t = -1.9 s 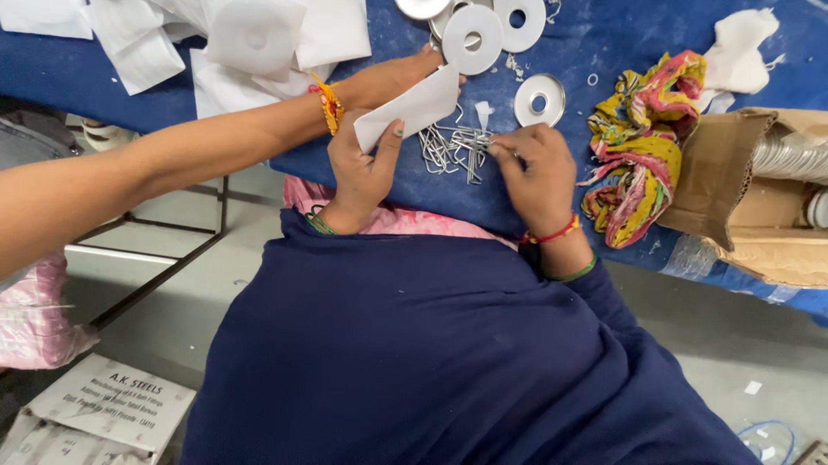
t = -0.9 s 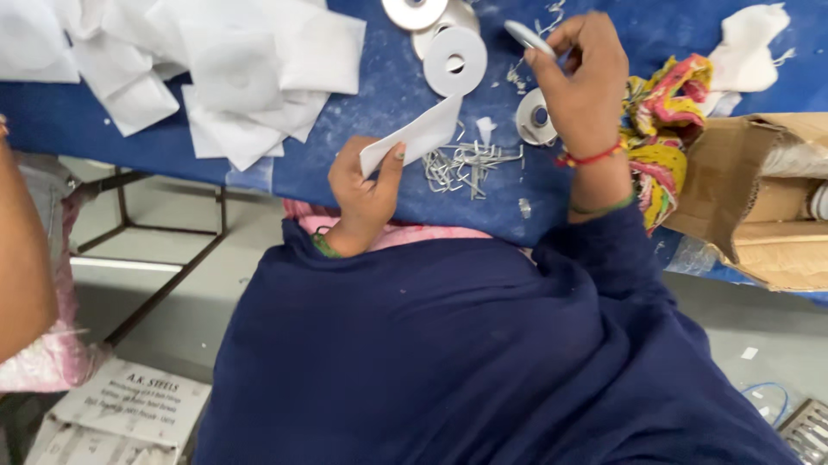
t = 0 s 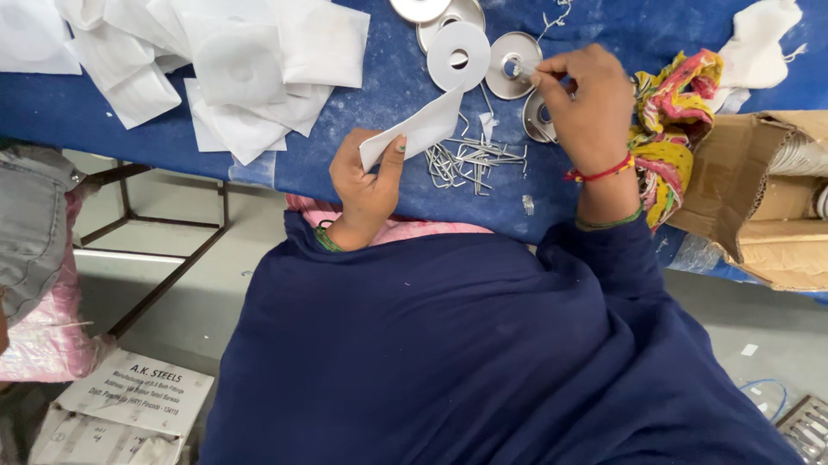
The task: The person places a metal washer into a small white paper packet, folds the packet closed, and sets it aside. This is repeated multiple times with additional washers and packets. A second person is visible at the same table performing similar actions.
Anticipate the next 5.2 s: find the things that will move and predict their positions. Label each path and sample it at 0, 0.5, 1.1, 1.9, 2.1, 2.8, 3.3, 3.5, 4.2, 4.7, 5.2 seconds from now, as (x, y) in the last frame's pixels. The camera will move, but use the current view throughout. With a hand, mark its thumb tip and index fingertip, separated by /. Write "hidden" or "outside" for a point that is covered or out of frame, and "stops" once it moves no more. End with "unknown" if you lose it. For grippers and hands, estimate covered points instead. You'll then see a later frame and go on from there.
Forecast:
white paper packet: (414, 129) (415, 133) (435, 121) (448, 115) (425, 125) (456, 132) (447, 110) (435, 118) (447, 133) (455, 125) (451, 127)
small hex key: (537, 128) (540, 130) (519, 129) hidden hidden hidden hidden hidden hidden hidden hidden
small hex key: (520, 71) (519, 35) stops
left hand: (401, 138)/(392, 140) (398, 138)/(388, 136) (411, 122)/(427, 132) (447, 148)/(448, 137) (439, 143)/(445, 126) (424, 148)/(440, 107) (432, 135)/(438, 124) (433, 139)/(433, 138) (437, 176)/(448, 161) (459, 185)/(461, 181) (435, 162)/(439, 151)
right hand: (539, 81)/(546, 69) (565, 102)/(570, 94) (569, 99)/(574, 106) (522, 99)/(534, 102) (488, 130)/(487, 123) (500, 152)/(509, 139) (509, 136)/(505, 135) (514, 121)/(483, 122) (485, 166)/(484, 164) (517, 167)/(518, 154) (501, 181)/(485, 172)

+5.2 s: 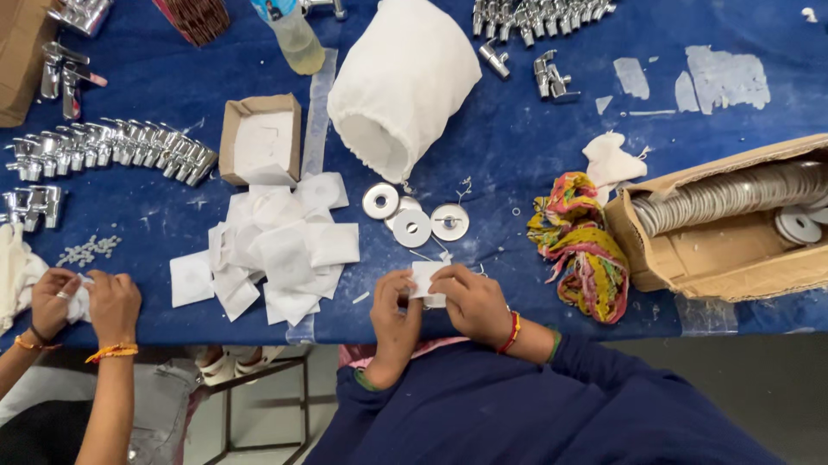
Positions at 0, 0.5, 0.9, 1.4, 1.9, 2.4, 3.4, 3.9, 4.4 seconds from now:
white paper packet: (430, 282) (434, 296) (352, 242) (331, 238) stops
round metal washer: (411, 227) (411, 227) (411, 227) (411, 227) (411, 227) (403, 231) (497, 229) stops
small hex key: hidden hidden hidden hidden hidden hidden (430, 245) (469, 235) (509, 226)
left hand: (413, 299)/(412, 291) (422, 302)/(425, 290) (323, 257)/(327, 256) (338, 263)/(309, 251) (408, 278)/(397, 260) (401, 276)/(385, 254) (402, 276)/(387, 254) (403, 277)/(388, 256) (403, 279)/(391, 259)
right hand: (448, 295)/(432, 290) (452, 290)/(446, 283) (479, 251)/(480, 247) (474, 245)/(476, 235) (494, 229)/(501, 210) (412, 235)/(423, 222) (440, 249)/(446, 248) (543, 214)/(546, 207) (517, 160)/(525, 144)

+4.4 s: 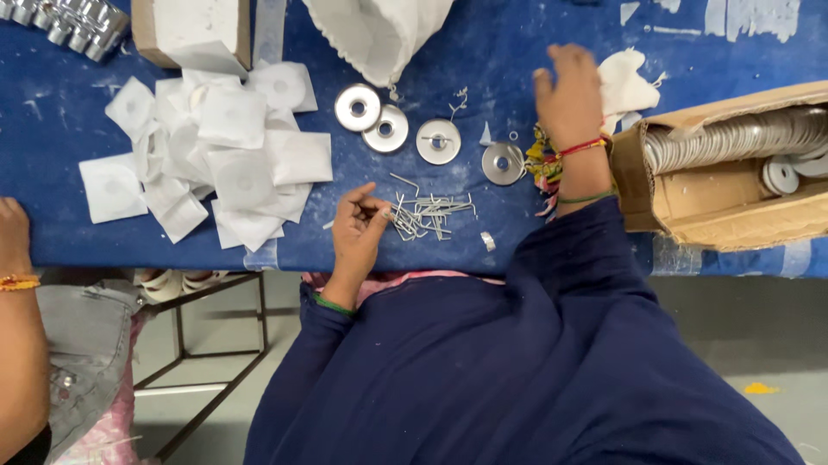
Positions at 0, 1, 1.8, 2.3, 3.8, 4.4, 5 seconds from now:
chrome angle valve: outside outside outside outside (461, 80) stops
chrome angle valve: outside outside outside outside (529, 14) (476, 60) (481, 74)
chrome angle valve: outside outside outside outside (544, 15) (511, 53) (516, 65)
left hand: (387, 210)/(373, 185) (389, 210)/(386, 194) (400, 230)/(399, 219) (405, 234)/(404, 220) (407, 233)/(407, 220) (404, 242)/(403, 228) (403, 246)/(405, 233)
right hand: (536, 74)/(549, 53) (574, 195)/(582, 179) outside outside (532, 17)/(541, 4) (464, 91)/(464, 74) (516, 66)/(532, 56)

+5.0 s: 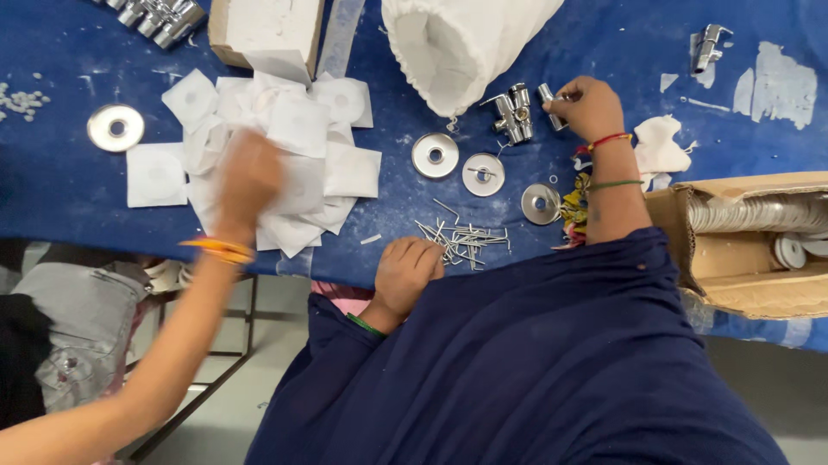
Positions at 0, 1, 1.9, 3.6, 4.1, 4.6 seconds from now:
chrome angle valve: (708, 48) (708, 48) (673, 62) (567, 123) stops
left hand: (436, 259)/(441, 247) (440, 258)/(447, 249) (440, 267)/(447, 255) (436, 292)/(441, 274) (436, 293)/(440, 275) (445, 293)/(448, 275)
right hand: (547, 106)/(562, 100) (564, 93)/(560, 88) (656, 56)/(677, 56) unknown

